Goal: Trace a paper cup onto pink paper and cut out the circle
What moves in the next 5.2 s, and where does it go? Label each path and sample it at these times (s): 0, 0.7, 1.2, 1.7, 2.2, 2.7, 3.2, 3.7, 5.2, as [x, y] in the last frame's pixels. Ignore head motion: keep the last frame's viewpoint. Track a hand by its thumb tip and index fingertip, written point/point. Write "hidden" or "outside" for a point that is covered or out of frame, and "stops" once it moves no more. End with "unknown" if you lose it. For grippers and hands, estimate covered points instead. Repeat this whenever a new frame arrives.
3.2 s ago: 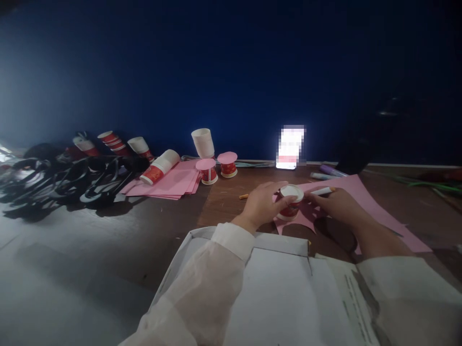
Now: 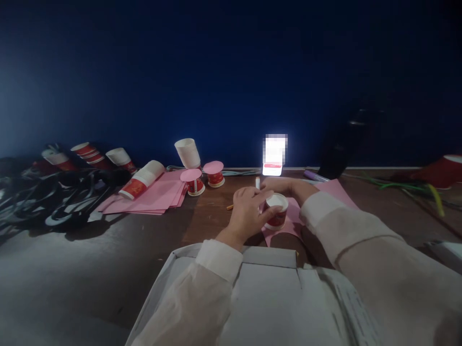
red and white paper cup: [276, 210] [273, 210] [271, 211] [270, 211] [269, 213] [270, 213] [268, 204] [243, 186] [230, 193]
white marker with orange end: [258, 184] [300, 231] [282, 231] [283, 232] [291, 235] [348, 217] [327, 217] [317, 210] [279, 202]
left hand: [282, 208]/[273, 194] [280, 205]/[274, 193] [283, 205]/[275, 193] [284, 205]/[275, 192] [284, 206]/[275, 192] [283, 206]/[275, 193] [275, 204]/[262, 184] [240, 182]/[240, 179] [229, 197]/[228, 197]
right hand: [252, 193]/[260, 195] [284, 229]/[279, 227] [271, 229]/[268, 229] [271, 228]/[269, 228] [278, 232]/[274, 228] [329, 203]/[323, 200] [311, 209]/[305, 203] [310, 204]/[300, 197] [272, 196]/[269, 202]

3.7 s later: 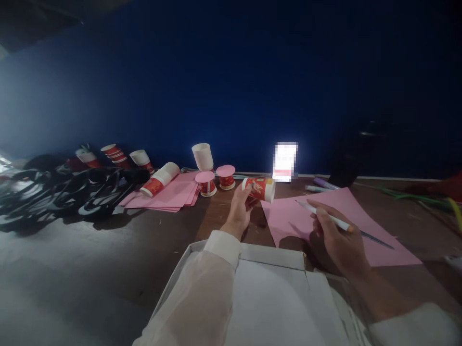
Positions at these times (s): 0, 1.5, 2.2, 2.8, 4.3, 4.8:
red and white paper cup: [258, 188] [246, 193] stops
white marker with orange end: [326, 216] [288, 207] stops
orange marker cap: hidden [244, 208] [255, 211] [260, 211] [263, 212] [265, 212]
left hand: [251, 186]/[251, 184] [240, 200]/[238, 200] [253, 211]/[251, 211] [260, 212]/[263, 212] [262, 212]/[266, 213] [266, 213]/[267, 216]
right hand: [319, 210]/[309, 203] [281, 201]/[279, 207] [280, 202]/[279, 211] [278, 204]/[277, 212] [275, 202]/[277, 217] [275, 204]/[276, 216]

